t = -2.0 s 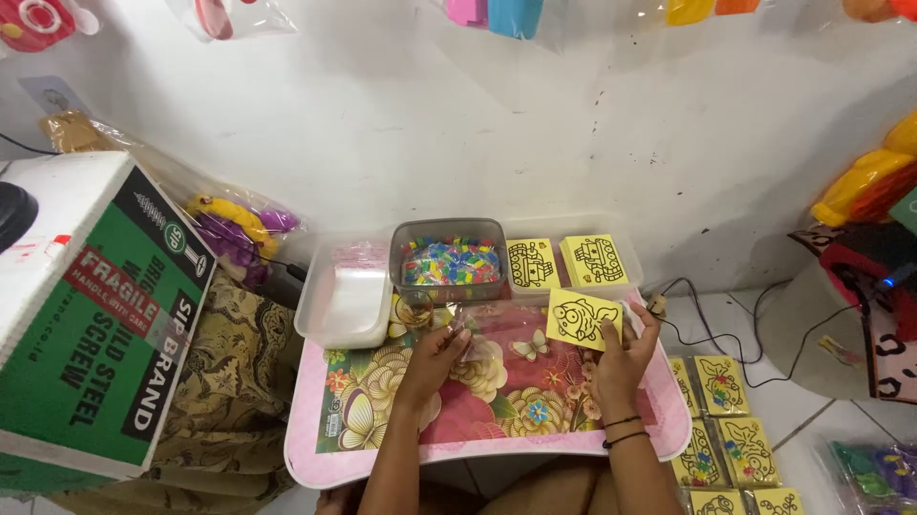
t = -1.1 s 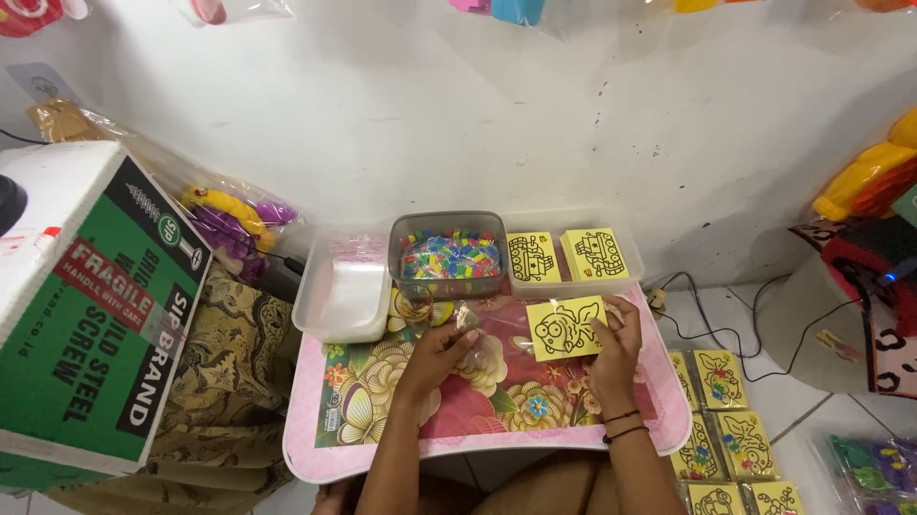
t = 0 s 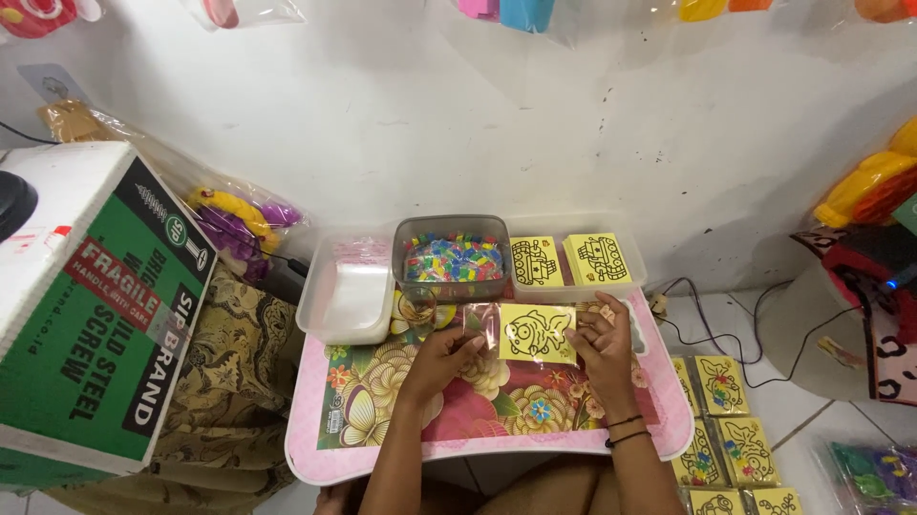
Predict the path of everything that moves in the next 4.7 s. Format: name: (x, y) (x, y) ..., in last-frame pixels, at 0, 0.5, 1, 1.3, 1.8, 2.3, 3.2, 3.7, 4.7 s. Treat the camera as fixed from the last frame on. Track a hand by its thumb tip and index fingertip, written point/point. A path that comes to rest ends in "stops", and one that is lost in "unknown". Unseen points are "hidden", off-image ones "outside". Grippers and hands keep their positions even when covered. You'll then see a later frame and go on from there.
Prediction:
yellow fish picture card: (537, 333) (519, 339) (512, 340) (511, 339) (505, 339) (503, 335) (499, 336) (495, 339) (490, 343)
left hand: (481, 343)/(488, 351) (477, 340)/(483, 354) (469, 330)/(480, 340) (470, 329)/(480, 338) (466, 333)/(475, 339) (468, 331)/(477, 341) (467, 326)/(470, 343) (469, 331)/(479, 331) (462, 333)/(472, 330)
right hand: (569, 331)/(601, 293) (566, 336)/(578, 302) (552, 345)/(570, 302) (556, 344)/(572, 301) (558, 346)/(567, 302) (560, 345)/(569, 298) (554, 347)/(560, 300) (553, 360)/(551, 308) (572, 339)/(582, 292)

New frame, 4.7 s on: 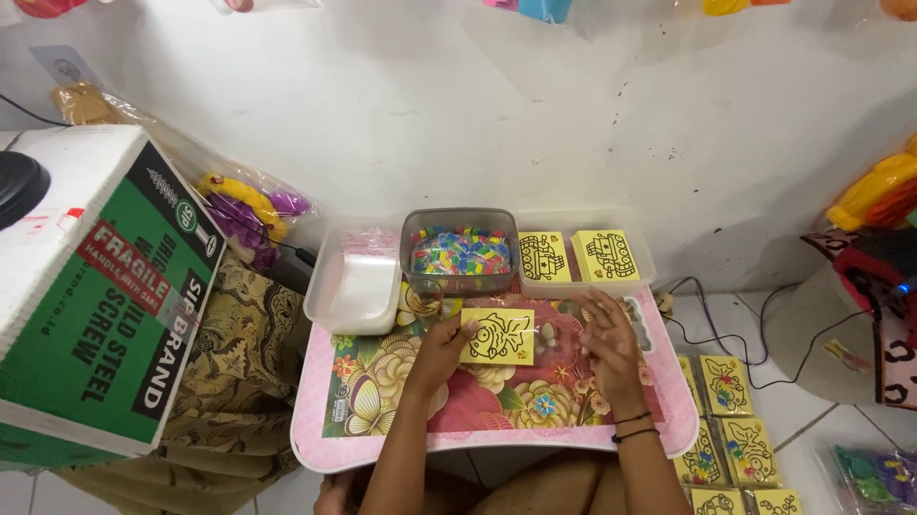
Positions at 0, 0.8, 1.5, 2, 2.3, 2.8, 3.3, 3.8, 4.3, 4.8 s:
clear plastic sleeve: (517, 336) (499, 336) (498, 329) (494, 331) (500, 330) (505, 327) (507, 327) (506, 326) (508, 330) (514, 339)
bunch of small colorful packets: hidden hidden hidden hidden (450, 239) (563, 292) (574, 309) (562, 318) (553, 328) (541, 337)
right hand: (581, 333)/(592, 287) (446, 267)/(433, 252) (448, 255)/(441, 235) (433, 253)/(436, 254) (455, 243)/(448, 244) (566, 297)/(560, 272) (574, 319)/(576, 295) (560, 326)/(582, 288) (555, 334)/(570, 287) (545, 341)/(556, 301)

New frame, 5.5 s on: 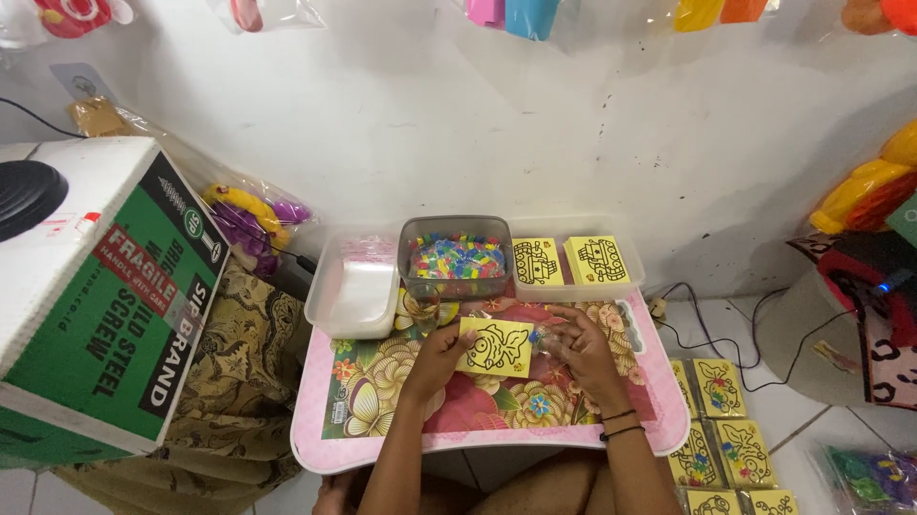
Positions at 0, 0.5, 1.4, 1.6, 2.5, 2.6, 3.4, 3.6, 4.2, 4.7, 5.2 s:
clear plastic sleeve: (512, 348) (513, 348) (513, 347) (513, 348) (511, 346) (510, 345) (511, 343) (511, 346) (512, 356) (509, 368) (508, 364)
bunch of small colorful packets: (536, 339) (537, 338) (537, 337) (537, 335) (539, 349) (537, 349) (536, 340) (536, 342) (521, 348) (503, 358) (498, 359)
left hand: (468, 335)/(481, 337) (473, 335)/(485, 341) (470, 337)/(483, 338) (469, 334)/(482, 336) (468, 333)/(481, 335) (468, 333)/(480, 336) (464, 333)/(474, 340) (467, 333)/(478, 338) (475, 340)/(482, 346) (488, 351)/(487, 359) (483, 352)/(489, 350)
right hand: (543, 342)/(551, 309) (540, 341)/(549, 310) (534, 345)/(549, 316) (539, 343)/(554, 316) (542, 350)/(544, 323) (540, 357)/(541, 322) (547, 351)/(558, 309) (546, 351)/(556, 313) (528, 357)/(537, 323) (514, 371)/(528, 356) (519, 364)/(535, 366)

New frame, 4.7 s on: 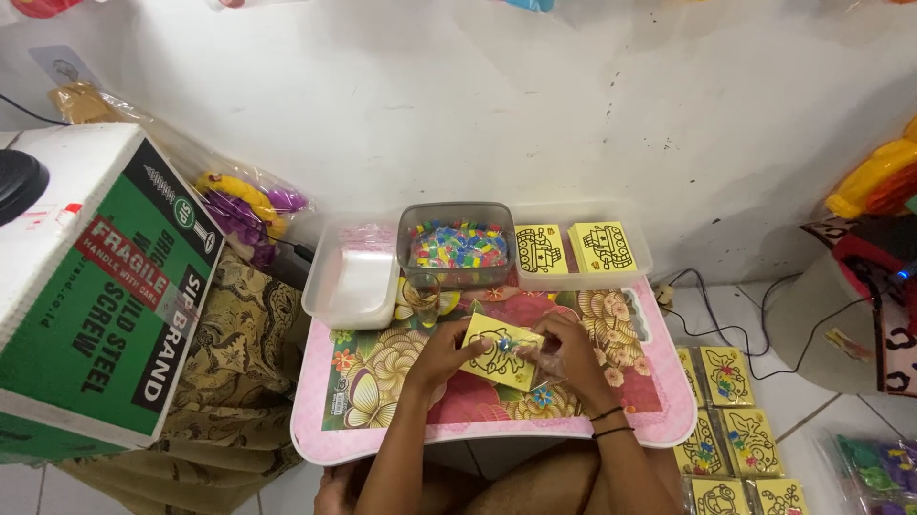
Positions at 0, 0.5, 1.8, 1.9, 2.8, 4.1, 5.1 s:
yellow fish picture card: (500, 352) (496, 348) (503, 356) (503, 356) (505, 357) (485, 334) (485, 337)
clear plastic sleeve: (512, 355) (510, 351) (516, 356) (516, 356) (518, 357) (498, 332) (489, 337)
bunch of small colorful packets: (506, 345) (500, 345) (494, 338) (494, 338) (496, 336) (472, 314) hidden
left hand: (490, 338)/(489, 346) (485, 339)/(491, 337) (490, 339)/(493, 351) (490, 340)/(488, 354) (492, 340)/(488, 361) (463, 321)/(471, 330) (467, 325)/(465, 339)
right hand: (516, 357)/(530, 342) (521, 351)/(538, 352) (515, 348)/(522, 350) (515, 349)/(524, 352) (520, 347)/(526, 349) (548, 280)/(550, 262) (423, 303)/(420, 300)

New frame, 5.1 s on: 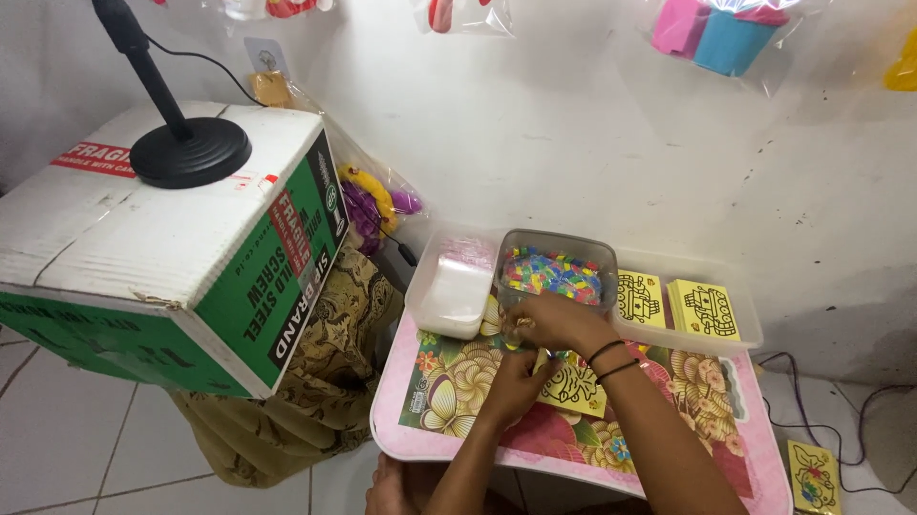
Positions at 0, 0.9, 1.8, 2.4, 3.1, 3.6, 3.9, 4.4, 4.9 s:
thin wooden stick: hidden (524, 318) (712, 385) (661, 402) hidden hidden hidden hidden hidden
right hand: (520, 334)/(514, 330) (543, 314)/(533, 310) (702, 377)/(700, 375) (682, 406)/(678, 403) (591, 399)/(591, 389) (588, 399)/(593, 387) (594, 398)/(597, 388) (622, 395)/(593, 386) (656, 371)/(615, 385)

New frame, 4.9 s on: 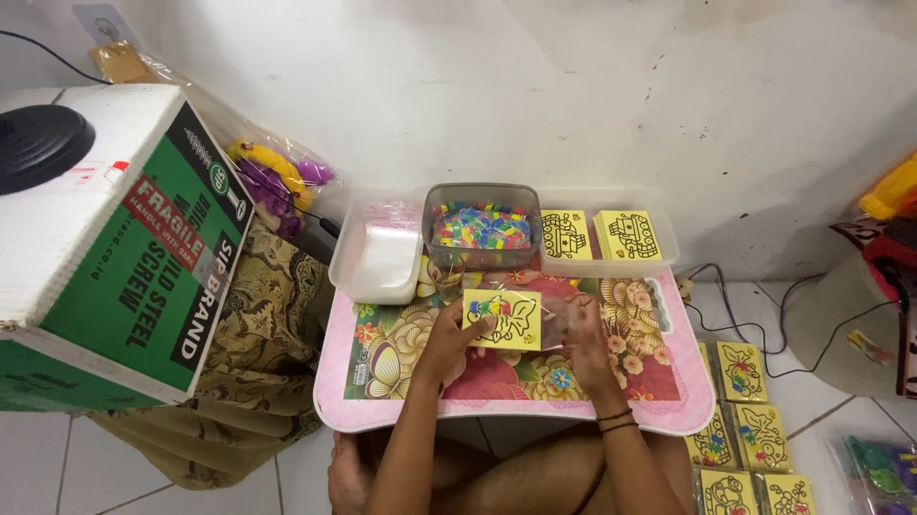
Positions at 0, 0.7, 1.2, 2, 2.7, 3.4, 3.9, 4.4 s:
yellow fish picture card: (502, 319) (524, 312) (523, 352) (522, 347) (522, 350) (523, 347) (530, 346) (520, 339)
clear plastic sleeve: (519, 320) (536, 304) (521, 337) (520, 345) (521, 349) (522, 347) (528, 346) (519, 339)
bunch of small colorful packets: (491, 308) (516, 319) (529, 366) (527, 360) (528, 365) (530, 361) (538, 359) (527, 354)
left hand: (494, 318)/(490, 314) (498, 315)/(497, 330) (497, 323)/(488, 288) (494, 320)/(498, 304) (490, 313)/(496, 308) (487, 310)/(494, 308) (498, 323)/(500, 307) (490, 314)/(495, 298)
right hand: (575, 295)/(543, 315) (562, 310)/(620, 277) (548, 315)/(581, 274) (541, 320)/(540, 302) (541, 318)/(543, 311) (546, 318)/(545, 314) (553, 311)/(551, 308) (546, 324)/(551, 290)

